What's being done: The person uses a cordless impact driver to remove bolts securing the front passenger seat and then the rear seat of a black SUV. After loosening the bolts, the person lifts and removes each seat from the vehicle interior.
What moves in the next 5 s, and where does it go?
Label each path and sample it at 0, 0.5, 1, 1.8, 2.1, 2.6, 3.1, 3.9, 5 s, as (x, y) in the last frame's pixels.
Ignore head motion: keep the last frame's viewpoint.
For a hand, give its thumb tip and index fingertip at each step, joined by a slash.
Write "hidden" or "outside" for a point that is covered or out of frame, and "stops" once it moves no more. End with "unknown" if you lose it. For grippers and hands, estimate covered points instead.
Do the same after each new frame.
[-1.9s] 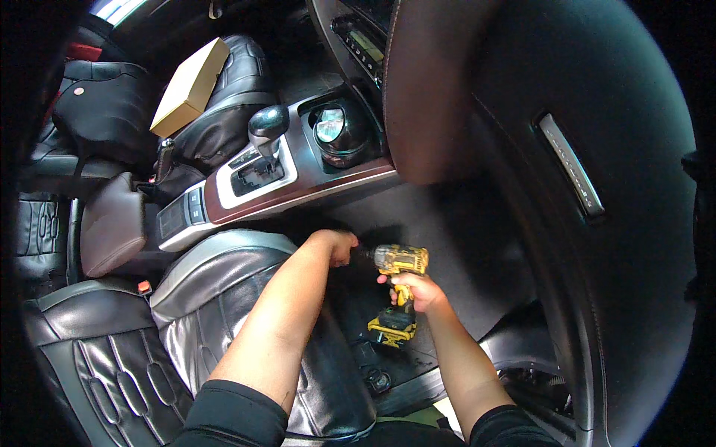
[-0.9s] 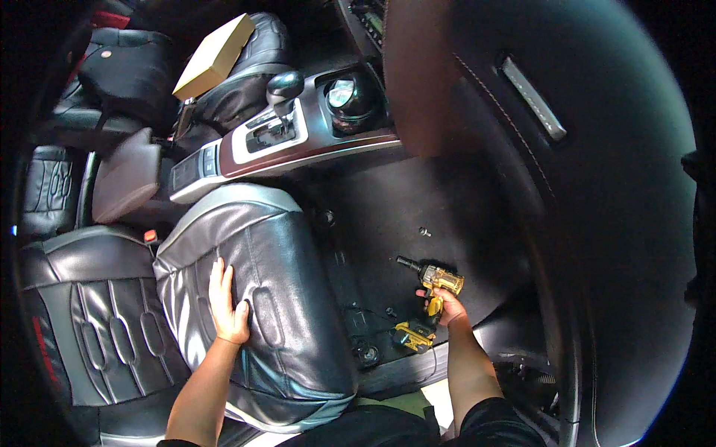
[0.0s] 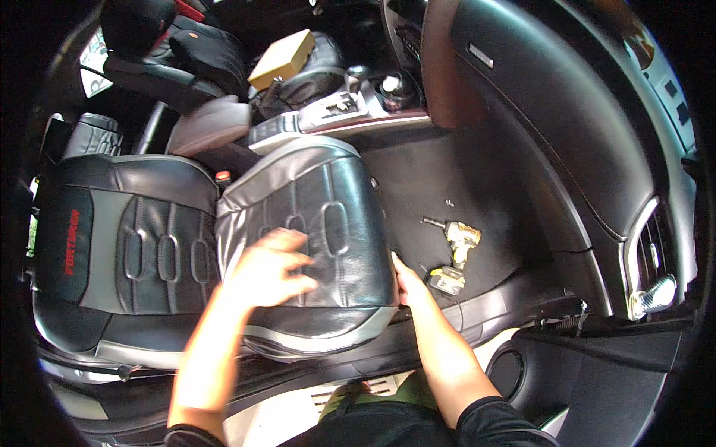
yellow cordless impact driver: (459, 253) (459, 253) (459, 253) hidden hidden (422, 263) (436, 299) (396, 383) outside
black leather Fortuner car seat: (229, 251) (220, 263) (200, 268) (216, 247) (216, 263) (209, 253) (211, 257) (145, 311) (145, 311)
dark deep impact socket: (433, 222) (433, 222) (433, 222) hidden hidden hidden (431, 255) (440, 373) outside
left hand: (303, 286)/(303, 258) (47, 270)/(33, 267) (40, 254)/(41, 266) (42, 263)/(31, 260) unknown
right hand: (390, 251)/(374, 263) (388, 247)/(365, 263) (394, 247)/(374, 261) (398, 231)/(384, 245) (391, 258)/(384, 266) (389, 270)/(389, 272) (420, 298)/(424, 300) (370, 399)/(375, 391) outside

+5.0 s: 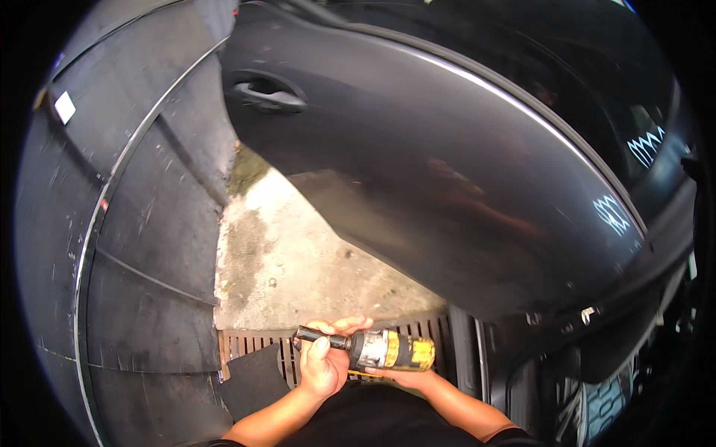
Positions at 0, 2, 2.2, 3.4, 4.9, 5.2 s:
yellow cordless impact driver: (392, 353) (298, 110) (328, 107) (589, 232) (596, 250) (596, 250)
dark deep impact socket: (314, 335) (332, 102) (369, 105) (611, 241) (600, 247) (600, 247)
left hand: (324, 340)/(331, 332) (318, 94)/(316, 104) (354, 92)/(348, 101) (615, 230)/(610, 232) (601, 252)/(599, 255) (601, 254)/(599, 255)
right hand: (366, 371)/(362, 353) (294, 109)/(308, 110) (328, 106)/(338, 105) (591, 209)/(603, 241) (574, 354)/(571, 361) (576, 359)/(572, 364)

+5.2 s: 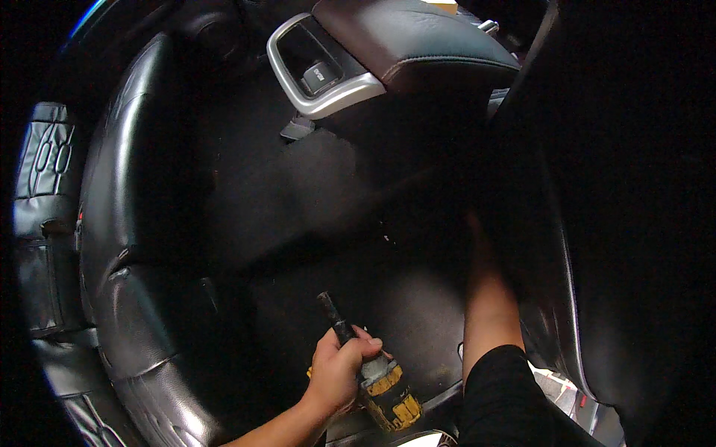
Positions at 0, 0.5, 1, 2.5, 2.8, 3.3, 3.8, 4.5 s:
yellow cordless impact driver: (386, 392) (384, 378) (385, 374) (386, 378) (384, 378) (387, 373) (384, 365) (389, 369)
dark deep impact socket: (332, 312) (334, 299) (342, 299) (338, 301) (334, 301) (339, 292) (348, 282) (358, 284)
black plastic pronged rail cover: hidden (424, 228) (427, 218) (434, 223) (439, 224) (399, 264) hidden hidden
left hand: (372, 341)/(368, 339) (375, 324)/(371, 329) (381, 323)/(373, 329) (376, 330)/(369, 330) (376, 326)/(368, 331) (381, 320)/(376, 323) (390, 311)/(382, 310) (398, 315)/(391, 313)
right hand: (465, 205)/(466, 205) (429, 215)/(426, 223) (443, 209)/(434, 221) (444, 212)/(445, 209) (448, 207)/(445, 209) (410, 254)/(406, 259) (452, 353)/(455, 342) (146, 411)/(139, 397)

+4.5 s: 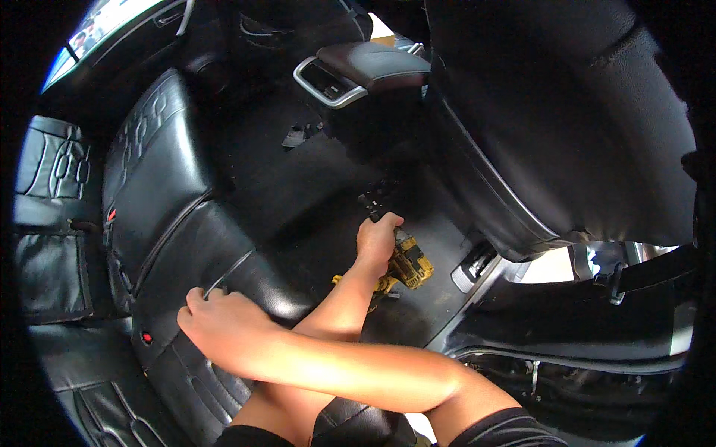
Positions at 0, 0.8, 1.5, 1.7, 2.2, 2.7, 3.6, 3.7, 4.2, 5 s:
yellow cordless impact driver: (403, 265) (392, 266) (396, 293) (394, 295) (390, 291) (392, 289) (422, 303) (429, 312) (453, 324) (472, 302)
dark deep impact socket: (368, 206) (359, 204) (403, 230) (403, 230) (402, 225) (402, 222) (431, 246) (434, 249) (463, 278) (463, 279)
black plastic pronged rail cover: (470, 272) (464, 274) (463, 280) (462, 279) (464, 270) (421, 262) (391, 273) (388, 274) (370, 280) (370, 280)
left hand: (398, 217)/(393, 224) (388, 217)/(382, 224) (417, 254)/(409, 258) (413, 254)/(408, 257) (413, 252)/(405, 253) (412, 246)/(406, 248) (442, 247)/(446, 268) (449, 258)/(448, 284) (468, 280)/(465, 294) (464, 283)/(471, 292)
right hand: (212, 334)/(205, 321) (489, 265)/(488, 272) (490, 260)/(488, 259) (498, 258)/(495, 260) (482, 259)/(501, 266) (428, 266)/(432, 263) (398, 300)/(412, 290) (411, 308)/(411, 307) (440, 322)/(444, 318) (466, 291)/(466, 289)

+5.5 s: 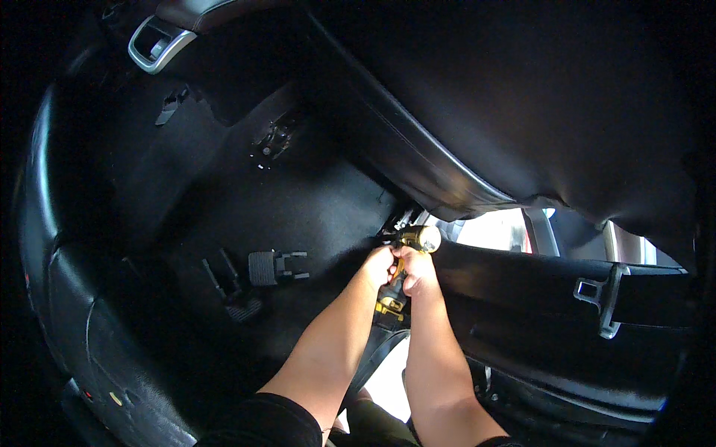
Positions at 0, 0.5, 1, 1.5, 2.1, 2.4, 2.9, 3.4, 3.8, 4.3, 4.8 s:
yellow cordless impact driver: (406, 261) (408, 256) (412, 258) (403, 265) (404, 264) (357, 275) (344, 239) (288, 144) (287, 141) stops
left hand: (397, 246)/(402, 254) (422, 232)/(418, 243) (428, 237)/(425, 249) (390, 221)/(403, 239) (398, 218)/(411, 235) (344, 210)/(366, 232) (323, 190)/(333, 194) (246, 123)/(273, 140) (251, 116)/(262, 131) (252, 108)/(264, 129) (264, 104)/(264, 119)
right hand: (395, 250)/(393, 252) (402, 241)/(398, 239) (410, 242)/(401, 244) (389, 253)/(388, 254) (391, 257)/(396, 248) (340, 273)/(375, 251) (327, 246)/(336, 221) (272, 156)/(270, 148) (276, 151)/(275, 148) (278, 151)/(279, 150) (280, 150)/(281, 147)

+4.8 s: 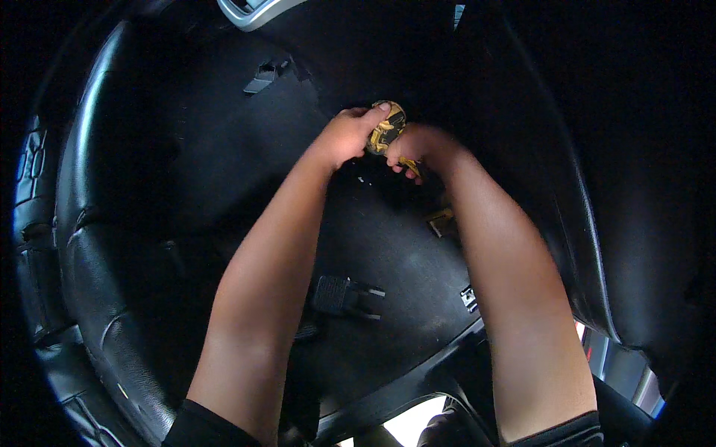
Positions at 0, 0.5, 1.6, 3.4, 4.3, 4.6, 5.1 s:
yellow cordless impact driver: (402, 154) (409, 136) (401, 165) (422, 268) (411, 317) (411, 317) (403, 312)
dark deep impact socket: hidden hidden (363, 157) (350, 203) (338, 246) stops
short steel seat bolt: hidden hidden hidden (353, 241) (354, 277) stops
left hand: (389, 104)/(379, 119) (393, 105)/(378, 120) (357, 150)/(366, 155) (350, 228)/(354, 217) (314, 274)/(327, 265) stops
right hand: (391, 165)/(392, 161) (383, 165)/(387, 163) (398, 182)/(402, 171) (408, 255)/(399, 252) (467, 292)/(480, 292) (469, 285)/(471, 292) (388, 283)/(398, 272)

